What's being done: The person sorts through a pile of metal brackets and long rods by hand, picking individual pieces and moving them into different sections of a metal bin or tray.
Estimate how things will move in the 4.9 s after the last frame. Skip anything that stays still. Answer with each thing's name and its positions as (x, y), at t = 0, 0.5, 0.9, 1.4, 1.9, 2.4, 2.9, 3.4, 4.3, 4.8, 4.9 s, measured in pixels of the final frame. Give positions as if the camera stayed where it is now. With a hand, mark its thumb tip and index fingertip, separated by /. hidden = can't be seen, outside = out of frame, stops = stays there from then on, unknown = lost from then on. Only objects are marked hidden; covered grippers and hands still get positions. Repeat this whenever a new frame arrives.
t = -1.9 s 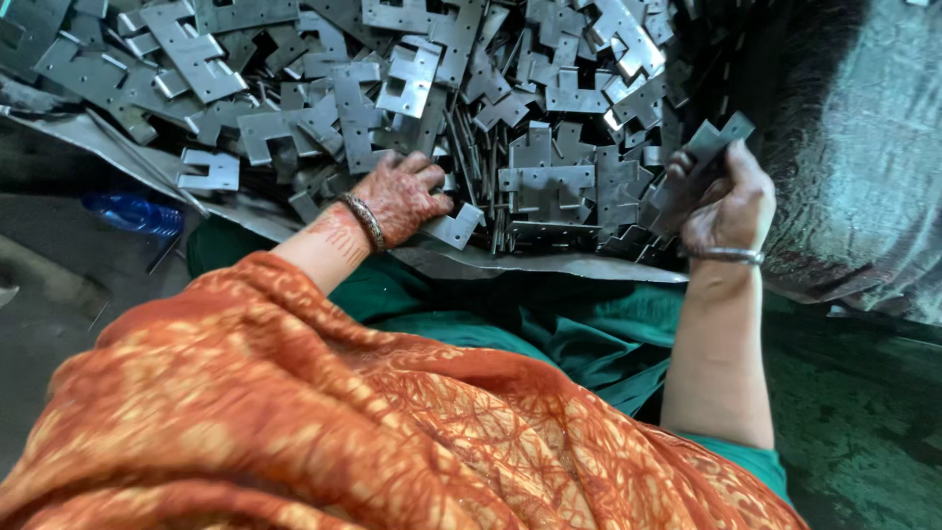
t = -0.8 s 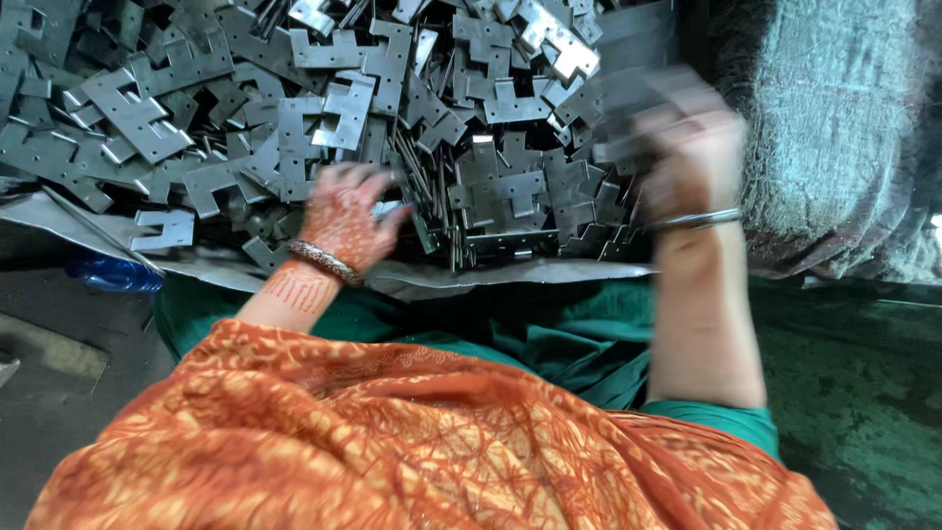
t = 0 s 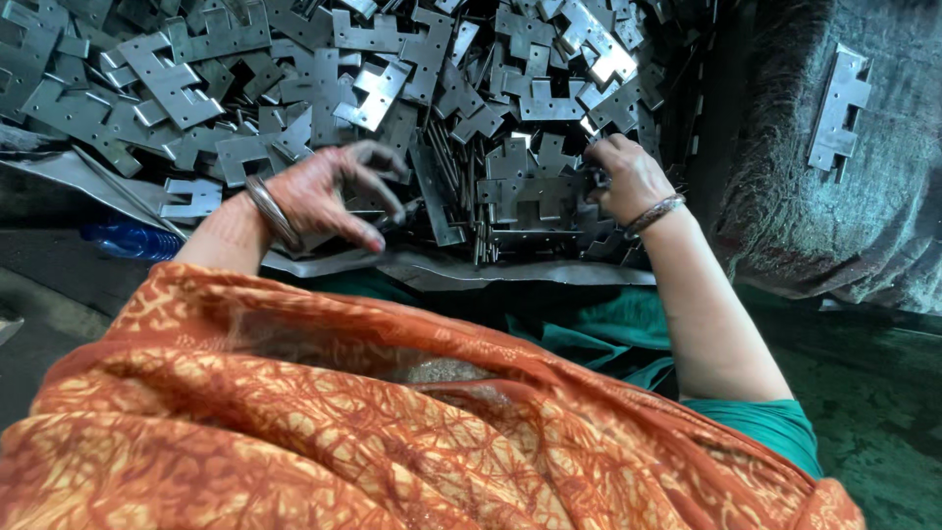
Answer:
notched steel hinge plate: (596, 174) (686, 146) (638, 169) (689, 166) (534, 187) (805, 91) (885, 83) stops
notched steel hinge plate: hidden (301, 63) (481, 151) (527, 177) (496, 208) (802, 97) (880, 86) stops
notched steel hinge plate: hidden hidden hidden hidden hidden (434, 199) (509, 170) (481, 210) (762, 93) (891, 116) (891, 116)
notched steel hinge plate: hidden hidden hidden hidden hidden hidden hidden (574, 170) (763, 89) (898, 116) (898, 116)
notched steel hinge plate: hidden hidden hidden hidden hidden hidden hidden hidden (363, 96) (409, 90) (410, 27)
left hand: (374, 251)/(392, 218) (132, 38)/outside (482, 169)/(500, 161) (503, 181)/(500, 176) (449, 146)/(483, 142) (403, 239)/(441, 218) (438, 149)/(462, 160) (463, 216)/(467, 204) (392, 155)/(373, 99) (367, 62)/(376, 57) (350, 42)/(350, 24)
right hand: (597, 196)/(586, 152) (700, 178)/(714, 163) (651, 196)/(664, 176) (637, 210)/(641, 169) (532, 227)/(534, 181) (752, 135)/(787, 90) (619, 170)/(610, 136) (582, 190)/(583, 173) (795, 117)/(791, 104) (633, 180)/(635, 122) (592, 206)/(583, 143)

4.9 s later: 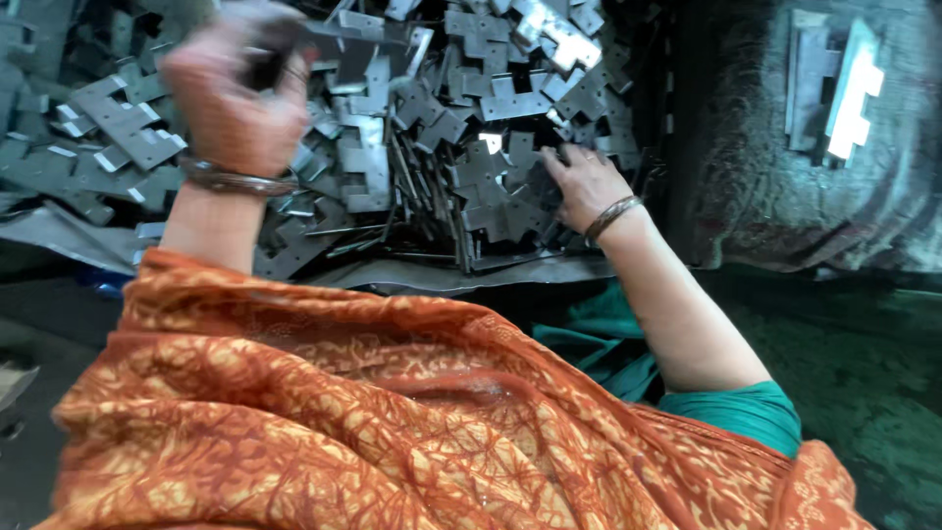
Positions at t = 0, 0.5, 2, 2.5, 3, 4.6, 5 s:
notched steel hinge plate: (346, 52) (311, 111) (707, 70) (820, 81) (820, 81) hidden hidden
notched steel hinge plate: hidden (604, 159) (709, 65) (827, 80) (827, 80) hidden hidden
notched steel hinge plate: hidden hidden hidden (321, 92) (249, 128) (847, 95) (843, 85)
left hand: (292, 69)/(287, 52) (326, 136)/(331, 113) (393, 152)/(350, 66) (368, 170)/(350, 96) (296, 115)/(278, 79) (386, 149)/(359, 80) (386, 172)/(353, 116)
right hand: (564, 206)/(548, 145) (626, 153)/(623, 131) (710, 129)/(725, 95) (647, 135)/(643, 85) (572, 169)/(566, 153) (823, 114)/(844, 95) (716, 121)/(736, 69)

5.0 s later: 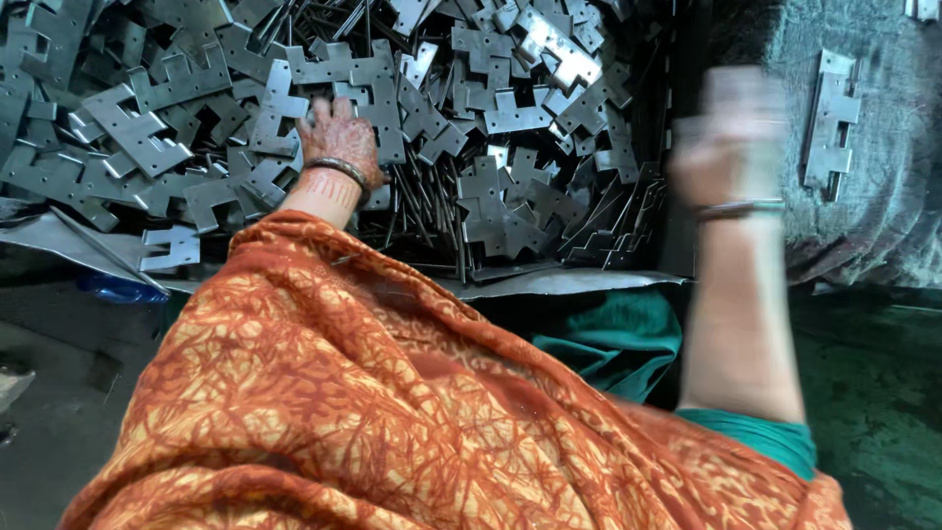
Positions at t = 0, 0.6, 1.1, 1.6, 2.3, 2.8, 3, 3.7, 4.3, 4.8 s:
notched steel hinge plate: hidden hidden (347, 125) (230, 137) (352, 242) (903, 140) (910, 114) (800, 150) stops
notched steel hinge plate: hidden hidden hidden hidden hidden hidden hidden (250, 121) (471, 192) (438, 205)
left hand: (388, 184)/(357, 130) (383, 186)/(346, 110) (377, 185)/(360, 145) (271, 141)/(265, 109) (461, 166)/(498, 180) (307, 181)/(248, 169) (288, 184)/(235, 164) (266, 88)/(260, 64) (440, 212)/(453, 179) (452, 206)/(463, 197)
right hand: (702, 141)/(720, 94) (549, 217)/(534, 187) (520, 161)/(532, 128) (469, 211)/(454, 156) (495, 235)/(495, 158) (814, 132)/(837, 124) (900, 130)/(914, 113) (536, 131)/(521, 104) (616, 135)/(621, 121) (624, 175)/(626, 152)

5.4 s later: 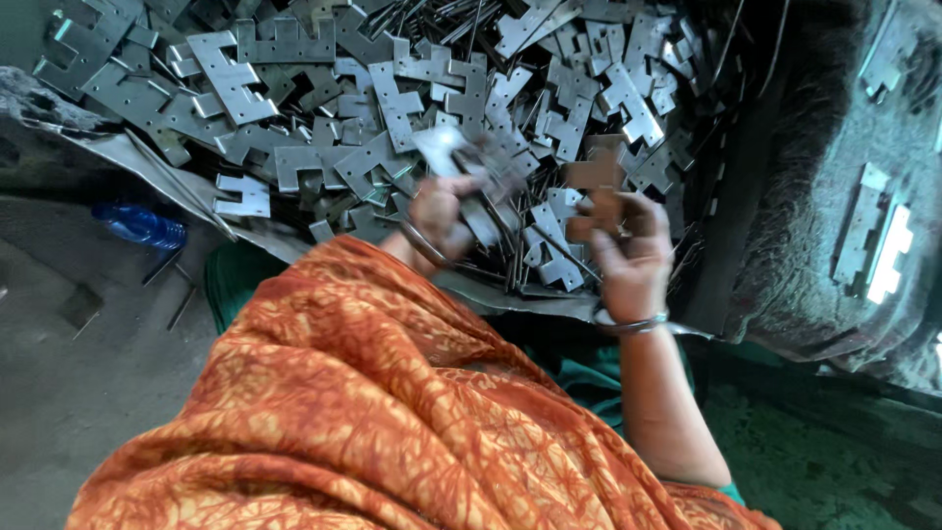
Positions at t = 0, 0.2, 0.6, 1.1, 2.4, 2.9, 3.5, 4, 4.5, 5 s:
notched steel hinge plate: (464, 177) (534, 245) (873, 246) hidden hidden hidden hidden hidden hidden hidden
notched steel hinge plate: (596, 188) (544, 246) (877, 238) hidden hidden hidden hidden hidden hidden hidden
notched steel hinge plate: hidden hidden hidden (509, 176) (521, 230) (916, 202) (875, 210) stops
notched steel hinge plate: hidden hidden hidden hidden hidden hidden (420, 93) (499, 244) (509, 215) (710, 170)
notched steel hinge plate: hidden hidden hidden hidden hidden hidden (567, 228) (609, 241) (638, 202) (712, 165)
left hand: (475, 148)/(482, 143) (524, 207)/(540, 204) (447, 163)/(443, 133) (480, 196)/(471, 183) (495, 178)/(527, 195) (414, 174)/(392, 136) (412, 127)/(415, 95) (492, 236)/(500, 233) (472, 168)/(494, 169) (396, 150)/(367, 139)
right hand: (596, 236)/(617, 199) (549, 253)/(559, 203) (866, 267)/(866, 240) (893, 244)/(911, 228) (540, 247)/(540, 196) (841, 217)/(892, 179) (549, 271)/(574, 226) (612, 253)/(617, 224) (622, 204)/(645, 170) (721, 196)/(729, 165)

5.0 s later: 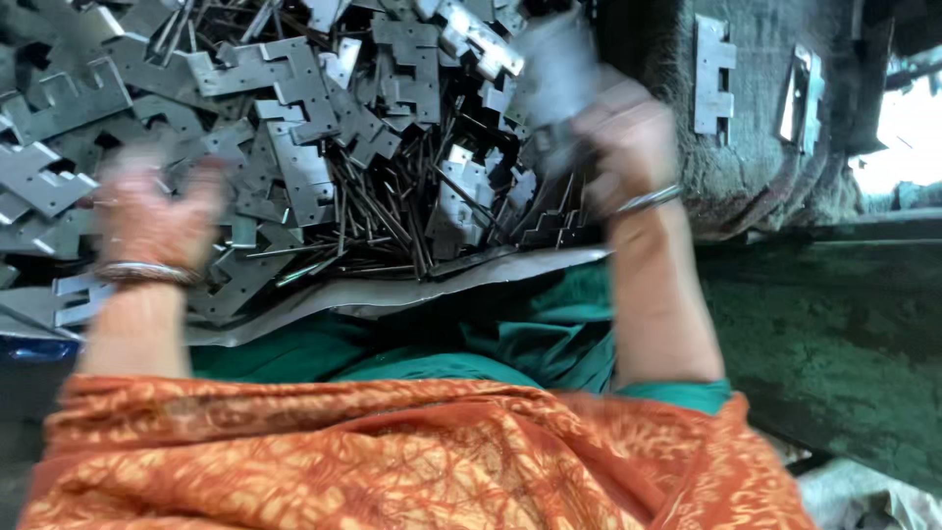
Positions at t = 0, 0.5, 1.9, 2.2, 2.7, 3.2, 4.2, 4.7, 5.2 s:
notched steel hinge plate: (556, 91) (755, 82) hidden hidden hidden hidden hidden hidden hidden
notched steel hinge plate: (556, 85) (760, 82) hidden hidden hidden hidden hidden hidden hidden
notched steel hinge plate: hidden hidden (416, 236) (452, 196) (547, 146) (761, 44) (711, 85) (711, 85) hidden
notched steel hinge plate: hidden hidden hidden hidden hidden (251, 176) (236, 176) (407, 227) (771, 51)
notched steel hinge plate: hidden hidden hidden hidden hidden hidden (509, 148) (414, 220) (773, 45)
left hand: (228, 187)/(196, 184) (256, 172)/(229, 166) (416, 213)/(433, 200) (372, 217)/(360, 176) (297, 249)/(301, 206) (292, 179)/(278, 173) (274, 162)/(284, 153) (368, 185)/(431, 201) (263, 227)/(208, 188)
right hand: (582, 113)/(579, 77) (573, 132)/(578, 95) (461, 231)/(448, 188) (483, 207)/(470, 175) (548, 175)/(551, 136) (727, 79)/(742, 47) (531, 193)/(527, 152) (430, 264)/(404, 199) (741, 81)/(752, 55)

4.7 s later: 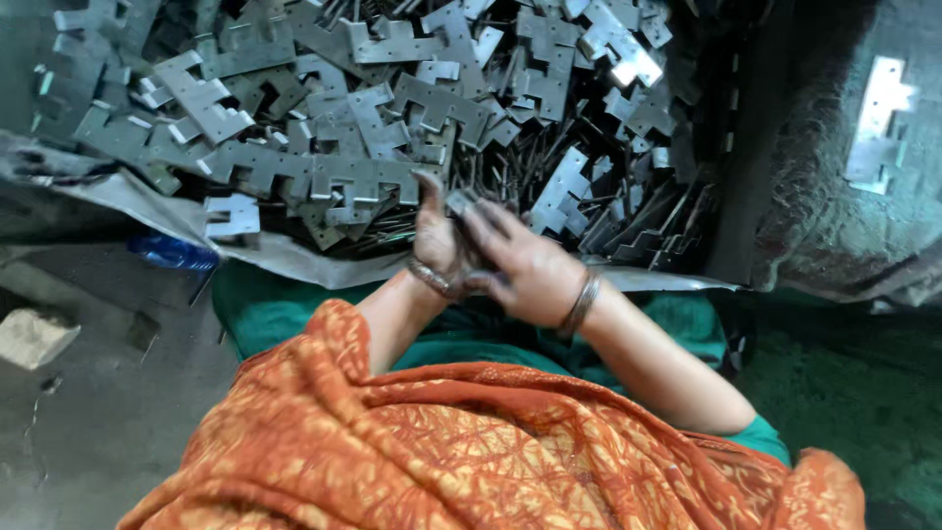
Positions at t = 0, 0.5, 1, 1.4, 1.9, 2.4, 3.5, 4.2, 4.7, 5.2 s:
notched steel hinge plate: (464, 224) (879, 77) hidden hidden hidden hidden hidden hidden hidden hidden
notched steel hinge plate: (471, 218) (882, 71) hidden hidden hidden hidden hidden hidden hidden hidden
notched steel hinge plate: hidden hidden hidden hidden (246, 145) (389, 211) (321, 180) (290, 223) (465, 272) (476, 192)
notched steel hinge plate: (561, 191) (561, 191) (561, 191) (561, 191) (561, 191) (561, 191) (535, 213) (617, 191) (483, 264) (479, 186)
thin steel rod: hidden hidden hidden hidden hidden hidden (363, 192) (316, 233) (474, 273) hidden
left hand: (433, 180)/(490, 201) (334, 210)/(293, 169) (369, 188)/(367, 161) (385, 220)/(387, 202) (253, 194)/(244, 176) (374, 224)/(389, 208) (320, 156)/(326, 149) (323, 212)/(318, 185) (485, 256)/(507, 257) (447, 209)/(452, 201)
right hand: (480, 261)/(464, 196) (838, 108)/(856, 80) (815, 116)/(850, 56) (749, 128)/(767, 74) (829, 81)/(868, 23) (571, 179)/(537, 150) (537, 230)/(526, 203) (649, 177)/(664, 171) (530, 249)/(500, 253) (528, 218)/(518, 177)

